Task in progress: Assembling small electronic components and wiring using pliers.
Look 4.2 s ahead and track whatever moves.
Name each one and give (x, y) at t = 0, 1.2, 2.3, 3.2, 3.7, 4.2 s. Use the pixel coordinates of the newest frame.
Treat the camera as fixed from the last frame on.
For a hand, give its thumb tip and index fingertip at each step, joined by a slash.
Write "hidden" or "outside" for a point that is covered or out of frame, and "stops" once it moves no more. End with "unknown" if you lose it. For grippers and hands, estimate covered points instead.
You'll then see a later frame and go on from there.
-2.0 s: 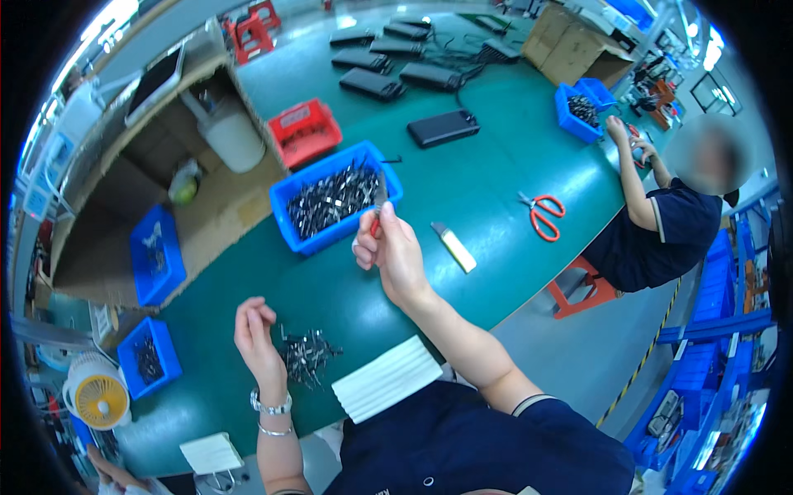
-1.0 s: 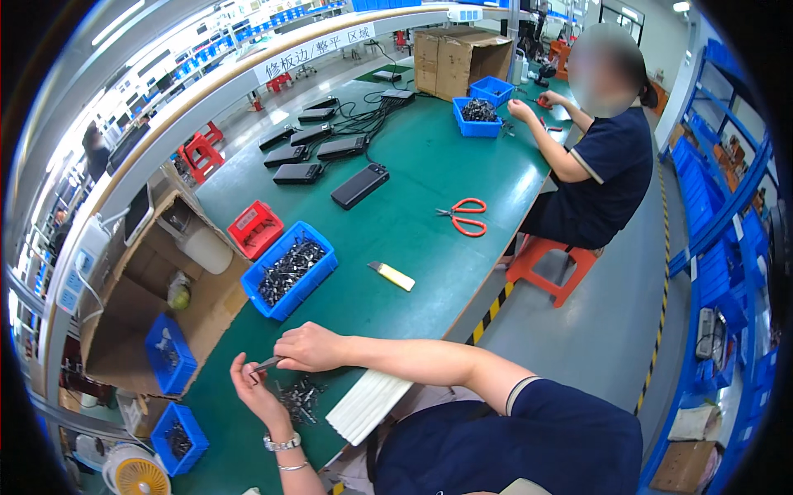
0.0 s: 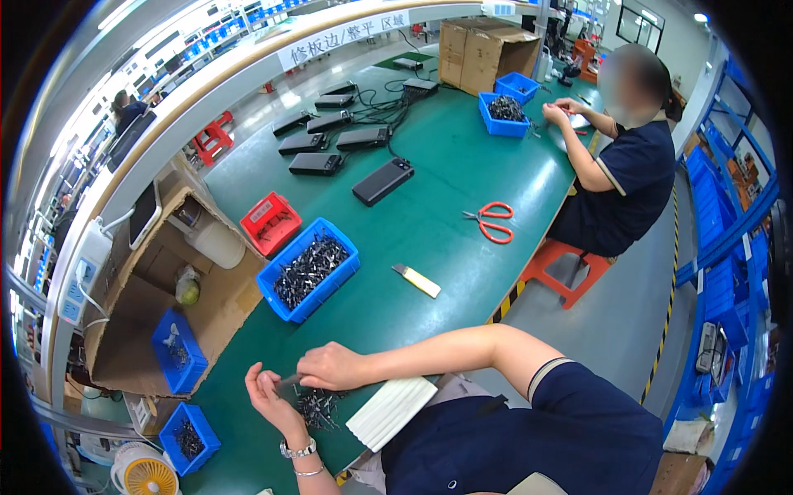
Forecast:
red-handled flat-nose pliers: (300, 376) (308, 393) (313, 378) (310, 366) stops
small bent black and silver metal strip: (276, 385) hidden (290, 384) (287, 375) (287, 376) (286, 367)
left hand: (260, 373)/(262, 364) (282, 393)/(276, 393) (278, 378)/(276, 381) (281, 372)/(280, 377) (282, 374)/(280, 378) (283, 367)/(280, 368)
right hand: (304, 383)/(308, 373) (308, 392)/(325, 403) (312, 394)/(320, 380) (312, 366)/(314, 363) (313, 374)/(319, 368) (314, 369)/(326, 369)

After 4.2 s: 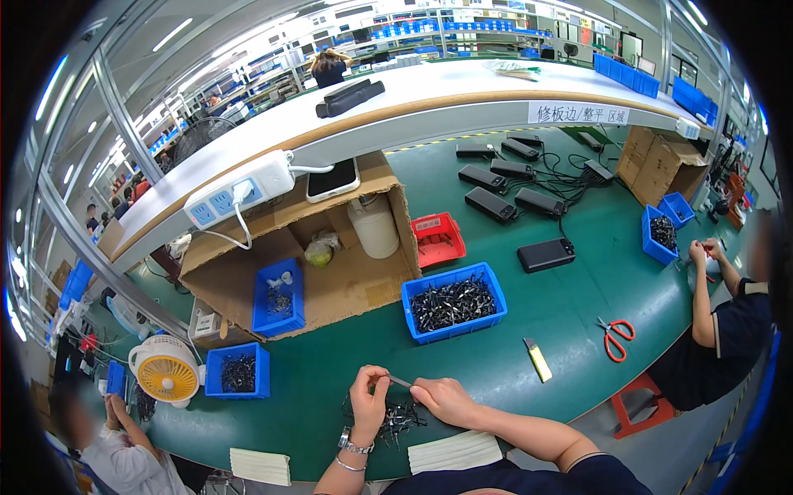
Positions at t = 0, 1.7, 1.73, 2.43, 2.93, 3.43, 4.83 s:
left hand: (387, 375)/(382, 374) (389, 372)/(385, 372) (389, 373)/(386, 373) (387, 377)/(394, 376) (383, 370)/(384, 370) (400, 379)/(406, 371) (394, 375)/(390, 368)
right hand: (412, 390)/(419, 395) (413, 385)/(419, 412) (413, 386)/(419, 413) (412, 388)/(425, 417) (409, 391)/(413, 414) (411, 395)/(418, 402) (416, 385)/(430, 397)

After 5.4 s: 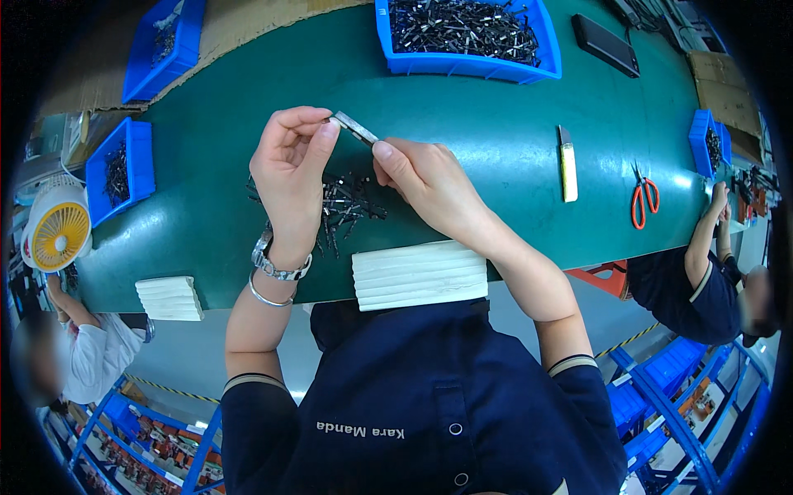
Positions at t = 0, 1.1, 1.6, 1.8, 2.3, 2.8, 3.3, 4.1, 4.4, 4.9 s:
red-handled flat-nose pliers: (378, 144) (375, 146) (402, 136) (400, 139) (400, 134) (427, 112) (484, 83) (433, 114) (388, 147) (383, 152)
small bent black and silver metal strip: (335, 120) (325, 120) (349, 125) (350, 124) (352, 121) (384, 95) hidden hidden hidden hidden
small bent black and silver metal strip: hidden hidden hidden hidden hidden hidden hidden (394, 163) (345, 120) (337, 109)
left hand: (332, 125)/(324, 113) (322, 126)/(313, 114) (343, 132)/(347, 114) (344, 132)/(349, 114) (345, 131)/(354, 112) (362, 135)/(351, 92) (237, 156)/(229, 143) (389, 147)/(390, 137) (340, 121)/(342, 118) (335, 115)/(331, 107)
right hand: (374, 145)/(386, 177) (368, 148)/(379, 173) (373, 164)/(380, 168) (372, 168)/(383, 167) (371, 164)/(381, 165) (401, 131)/(408, 137) (474, 76)/(459, 101) (415, 121)/(412, 144) (395, 140)/(384, 187) (389, 145)/(390, 196)

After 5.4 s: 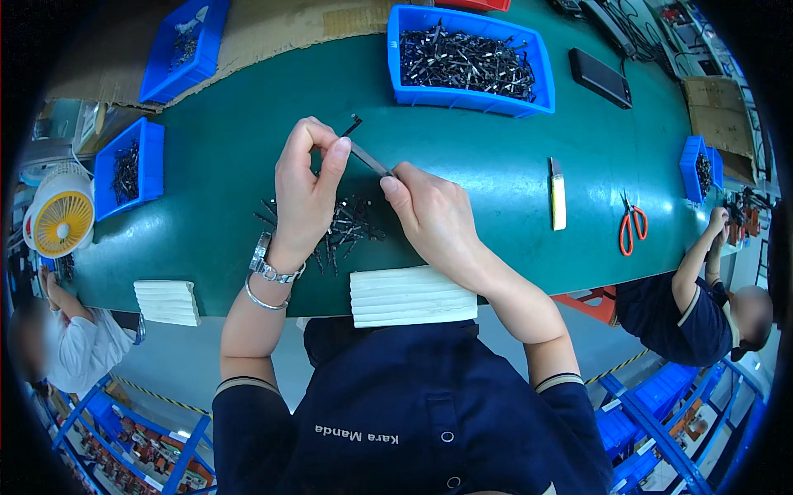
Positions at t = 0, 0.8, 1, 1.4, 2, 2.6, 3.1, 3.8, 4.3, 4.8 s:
red-handled flat-nose pliers: (390, 177) (382, 180) (380, 184) (386, 181) (408, 170) (391, 167) (389, 166) (388, 163) (409, 160) (407, 166)
small bent black and silver metal strip: (347, 135) (347, 138) (341, 142) (340, 142) (366, 150) (349, 136) (350, 137) (350, 138) (356, 145) (362, 144)
left hand: (347, 140)/(334, 147) (357, 143)/(358, 143) (346, 153)/(356, 154) (337, 138)/(336, 134) (361, 157)/(370, 139) (353, 143)/(348, 126) (355, 145)/(351, 130) (348, 142)/(341, 129) (346, 142)/(341, 127) (356, 151)/(366, 134)
right hand: (384, 178)/(403, 192) (385, 174)/(390, 227) (384, 177)/(389, 231) (378, 177)/(373, 220) (385, 178)/(382, 195) (387, 168)/(393, 196) (385, 169)/(400, 197) (385, 165)/(395, 201) (382, 173)/(387, 183) (382, 191)/(392, 188)

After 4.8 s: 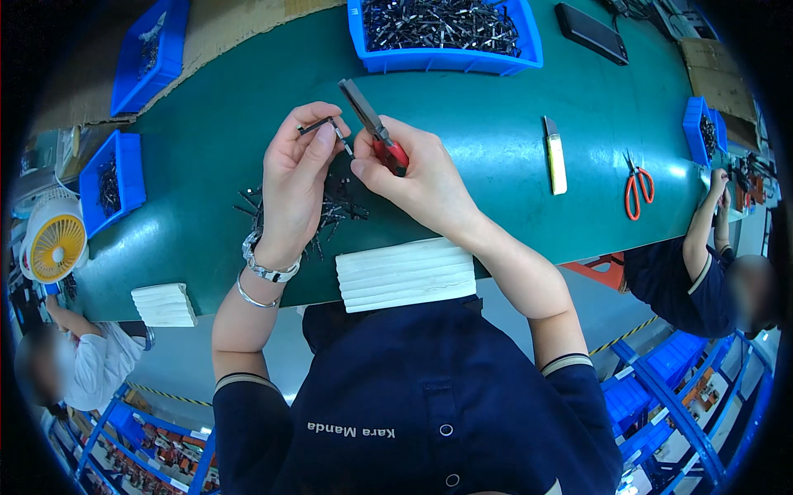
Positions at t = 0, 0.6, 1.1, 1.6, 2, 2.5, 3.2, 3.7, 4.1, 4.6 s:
red-handled flat-nose pliers: (382, 137) (377, 139) (382, 130) (531, 61) (441, 82) (361, 137) (344, 163) (354, 150) (362, 152) (347, 154)
small bent black and silver metal strip: hidden hidden hidden hidden hidden (310, 125) (299, 125) (301, 115) (299, 113) (305, 114)
left hand: (325, 127)/(335, 109) (327, 127)/(335, 112) (343, 131)/(343, 108) (275, 123)/(274, 97) (296, 169)/(285, 167) (308, 134)/(298, 129) (294, 126)/(291, 116) (304, 122)/(300, 125) (306, 121)/(296, 130) (303, 124)/(297, 121)
right hand: (357, 166)/(368, 162) (356, 167)/(368, 161) (360, 157)/(369, 158) (517, 51)/(499, 72) (424, 84)/(415, 108) (356, 145)/(359, 172) (346, 158)/(352, 210) (349, 156)/(367, 180) (350, 157)/(376, 169) (345, 156)/(360, 207)

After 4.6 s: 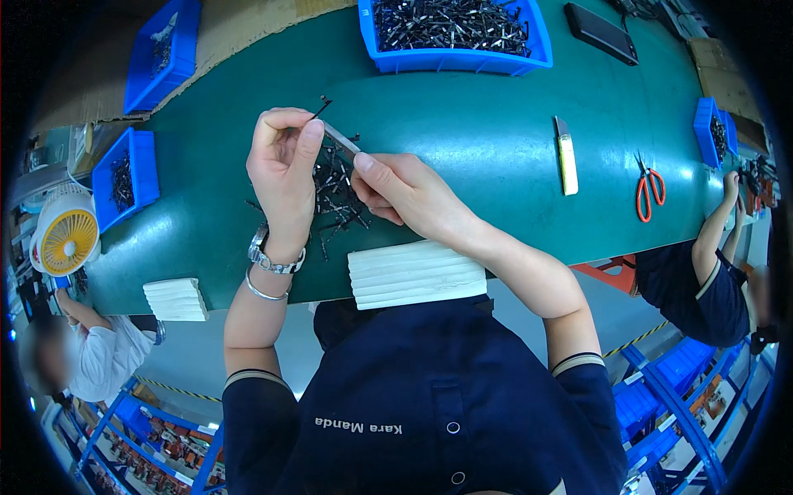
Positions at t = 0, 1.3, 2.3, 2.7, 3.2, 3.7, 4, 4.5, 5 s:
red-handled flat-nose pliers: (359, 153) (389, 138) (372, 141) (373, 142) (370, 143) (369, 144) (368, 144) (390, 136) (389, 139)
small bent black and silver metal strip: (317, 114) (345, 127) (321, 117) (323, 118) (323, 121) (321, 120) (321, 122) (335, 129) (340, 126)
left hand: (315, 123)/(309, 120) (341, 133)/(354, 116) (325, 124)/(319, 106) (328, 126)/(323, 111) (322, 125)/(314, 111) (320, 126)/(309, 114) (322, 129)/(311, 117) (321, 128)/(312, 114) (335, 133)/(342, 114)
right hand: (357, 155)/(372, 205) (359, 162)/(368, 176) (369, 145)/(380, 173) (367, 148)/(384, 172) (365, 146)/(377, 173) (363, 145)/(375, 174) (363, 149)/(377, 178) (361, 152)/(374, 163) (364, 168)/(377, 166)

